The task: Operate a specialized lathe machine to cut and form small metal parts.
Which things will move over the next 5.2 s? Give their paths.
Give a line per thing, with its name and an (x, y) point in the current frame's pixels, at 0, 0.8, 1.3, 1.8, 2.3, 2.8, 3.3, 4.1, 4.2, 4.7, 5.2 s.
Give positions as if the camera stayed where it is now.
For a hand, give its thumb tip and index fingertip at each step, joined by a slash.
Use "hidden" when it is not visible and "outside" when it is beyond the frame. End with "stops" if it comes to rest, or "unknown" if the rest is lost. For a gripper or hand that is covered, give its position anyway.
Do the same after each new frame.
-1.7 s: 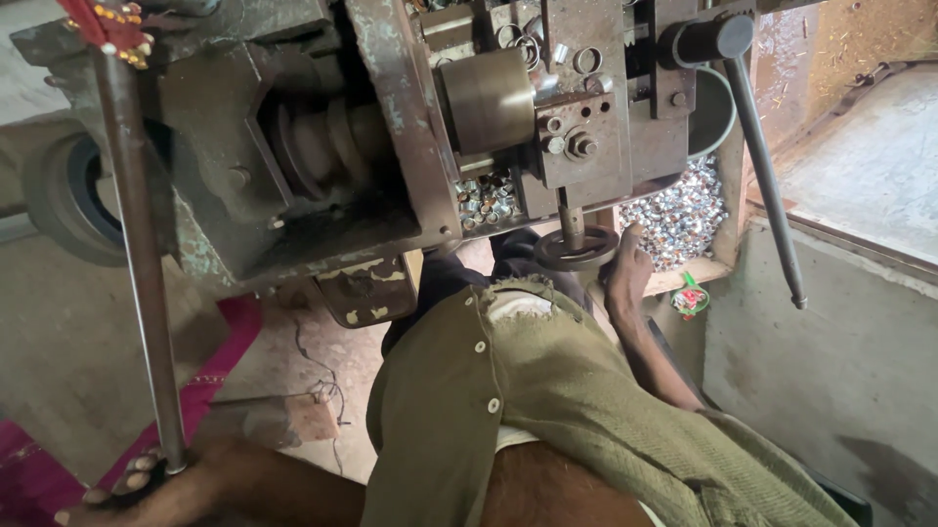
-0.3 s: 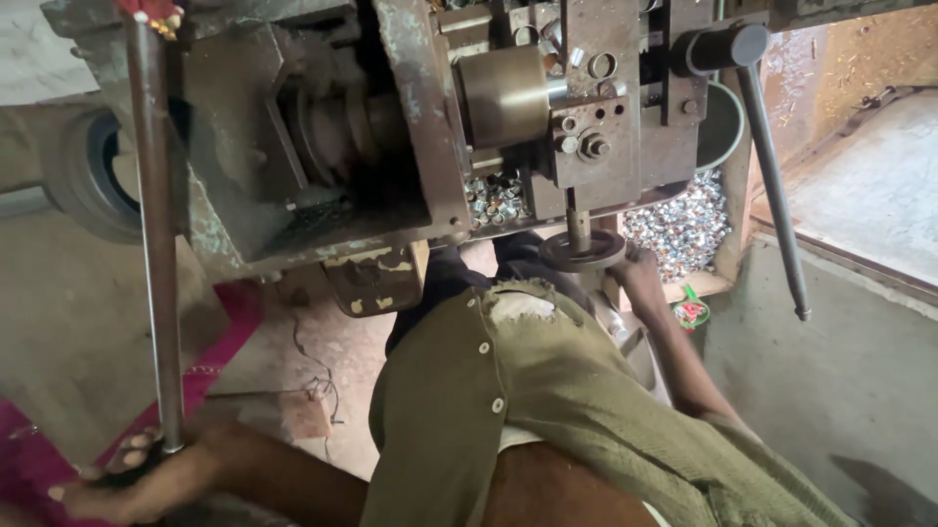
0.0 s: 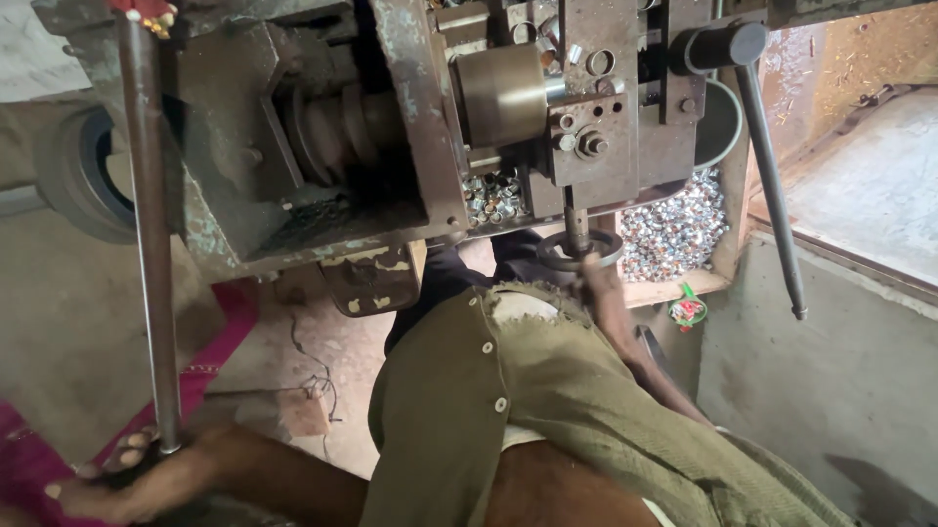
left hand: (133, 488)/(61, 491) (118, 462)/(73, 477) (151, 459)/(72, 488) (106, 479)/(89, 481) (86, 497)/(76, 476) (72, 506)/(94, 457) (174, 429)/(77, 490) (156, 457)/(65, 495) (156, 454)/(67, 491) (142, 453)/(60, 481) (80, 496)/(57, 477)
right hand: (584, 260)/(568, 264) (619, 248)/(597, 257) (584, 277)/(574, 269) (559, 265)/(556, 249) (549, 281)/(549, 254) (645, 243)/(600, 248) (552, 263)/(554, 246) (552, 274)/(549, 252) (573, 278)/(566, 251) (617, 248)/(589, 262) (647, 236)/(605, 252)

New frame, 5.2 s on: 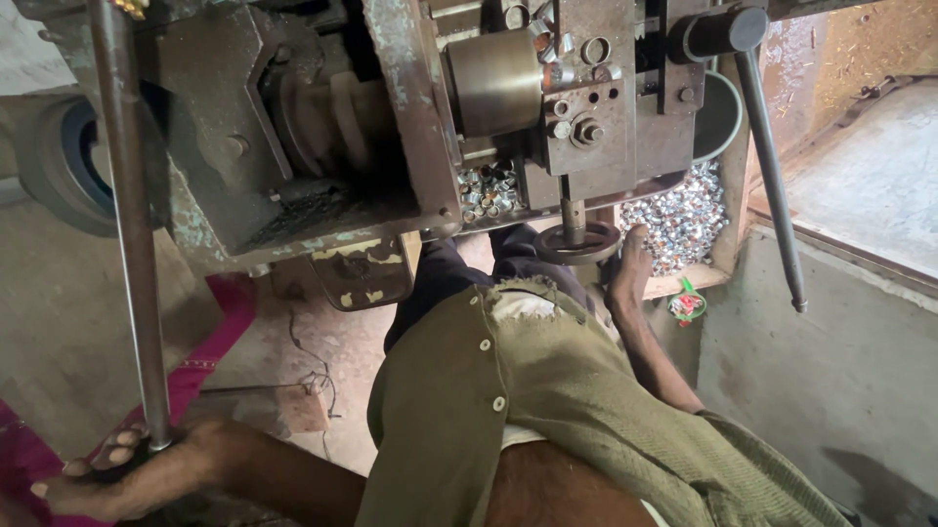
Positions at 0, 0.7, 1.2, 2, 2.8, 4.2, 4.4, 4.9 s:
long steel lever with red tassel: (135, 227) (142, 226) (141, 232) (139, 233) (148, 232) (148, 238) (145, 236) (153, 236)
left hand: (70, 493)/(48, 473) (152, 438)/(64, 483) (137, 466)/(48, 499) (133, 458)/(57, 487) (148, 452)/(68, 489) (142, 453)/(61, 489) (141, 462)/(63, 488) (156, 431)/(77, 491)
right hand: (646, 231)/(604, 247) (583, 281)/(569, 277) (567, 280)/(554, 263) (632, 235)/(593, 236) (546, 256)/(554, 244) (608, 250)/(586, 241) (639, 239)/(599, 242) (612, 243)/(588, 249)

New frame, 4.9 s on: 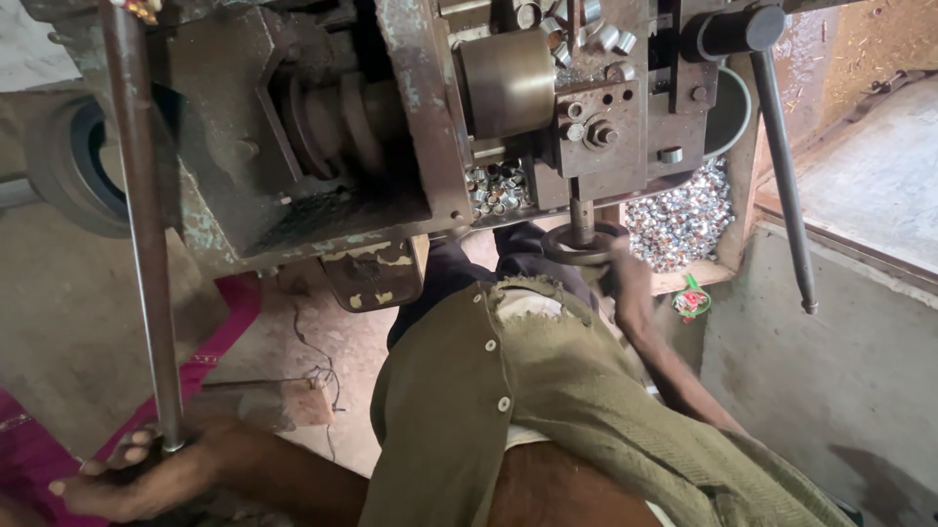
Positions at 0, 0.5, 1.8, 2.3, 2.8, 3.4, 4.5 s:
left hand: (153, 427)/(73, 488) (149, 428)/(78, 482) (116, 463)/(55, 479) (143, 426)/(65, 487) (144, 431)/(78, 479) (144, 423)/(64, 485) (137, 426)/(71, 484)
right hand: (615, 239)/(590, 245) (579, 279)/(567, 277) (647, 233)/(600, 234) (625, 242)/(588, 246) (584, 278)/(571, 274) (590, 268)/(578, 261) (633, 239)/(603, 256)

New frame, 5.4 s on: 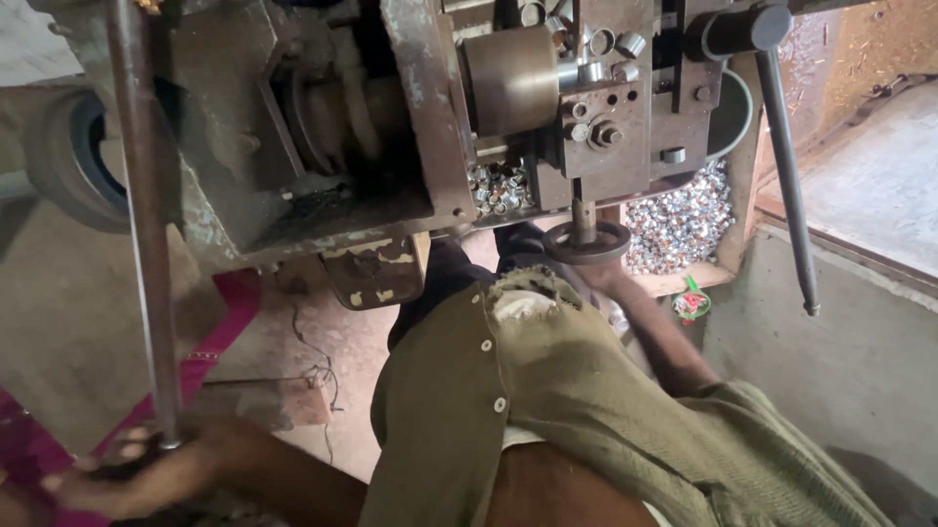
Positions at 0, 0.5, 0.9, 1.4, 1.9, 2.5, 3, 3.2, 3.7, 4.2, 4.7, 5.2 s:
long steel lever with red tassel: (148, 225) (140, 221) (140, 219) (146, 218) (151, 214) (144, 215) (143, 221) (143, 221) (155, 215) (184, 224) (157, 229) (145, 240)
left hand: (137, 423)/(64, 486) (159, 441)/(65, 482) (137, 429)/(61, 477) (162, 407)/(69, 479) (150, 424)/(90, 473) (160, 415)/(64, 477) (136, 441)/(60, 478) (126, 440)/(63, 477) (136, 422)/(74, 473) (173, 422)/(113, 466) (131, 434)/(65, 486) (119, 432)/(56, 492)
right hand: (564, 260)/(551, 248) (556, 265)/(558, 247) (650, 229)/(605, 231) (562, 252)/(554, 248) (547, 256)/(546, 243) (591, 244)/(590, 226) (648, 227)/(602, 232) (651, 226)/(607, 229) (555, 250)/(558, 238) (573, 260)/(559, 243) (595, 259)/(586, 241) (636, 242)/(595, 243)

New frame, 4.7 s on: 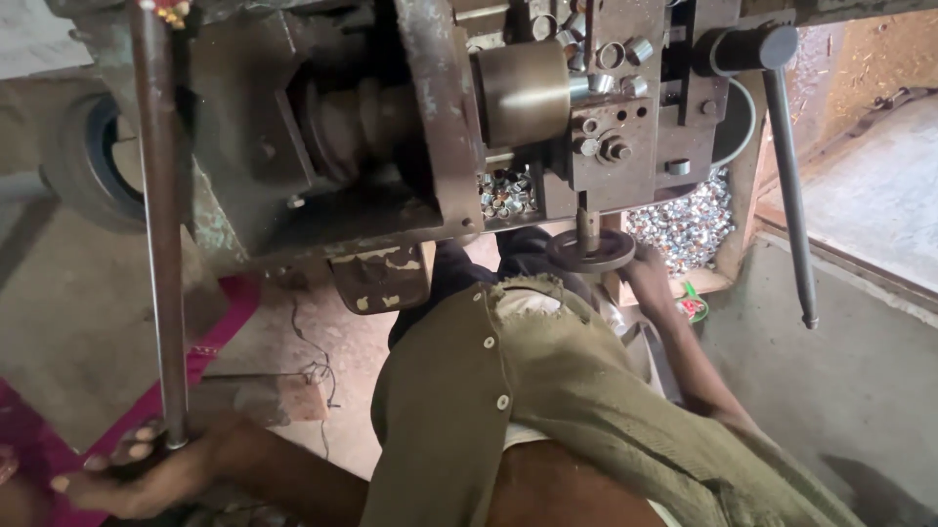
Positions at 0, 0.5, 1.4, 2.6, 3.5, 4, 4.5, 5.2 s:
long steel lever with red tassel: (164, 228) (152, 239) (151, 226) (169, 225) (183, 235) (179, 232) (175, 229) (187, 228)
left hand: (138, 433)/(71, 485) (126, 431)/(62, 490) (143, 425)/(75, 482) (122, 487)/(105, 452) (125, 448)/(88, 462) unknown
right hand: (598, 261)/(589, 243) (641, 245)/(599, 246) (603, 257)/(594, 251) (612, 254)/(589, 261) (570, 268)/(566, 263) (552, 275)/(555, 270) (583, 271)/(582, 255) (653, 239)/(611, 241)

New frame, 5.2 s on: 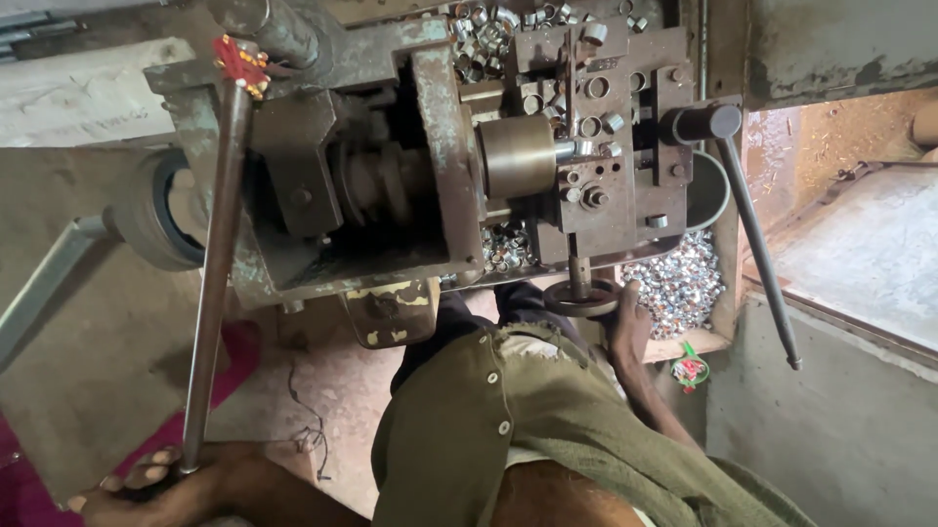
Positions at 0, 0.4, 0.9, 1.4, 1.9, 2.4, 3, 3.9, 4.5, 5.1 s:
left hand: (100, 498)/(111, 472) (115, 480)/(97, 478) (104, 490)/(87, 486) (73, 510)/(70, 501) (107, 494)/(102, 478) (96, 517)/(105, 471) (99, 508)/(67, 511) (101, 510)/(82, 488) (109, 492)/(92, 481) (110, 498)/(85, 499)
right hand: (636, 285)/(599, 288) (642, 287)/(608, 313) (599, 321)/(587, 326) (561, 313)/(555, 301) (565, 316)/(563, 312) (639, 286)/(605, 296) (587, 296)/(585, 288) (597, 304)/(589, 298) (637, 279)/(596, 282) (576, 293)/(567, 292)

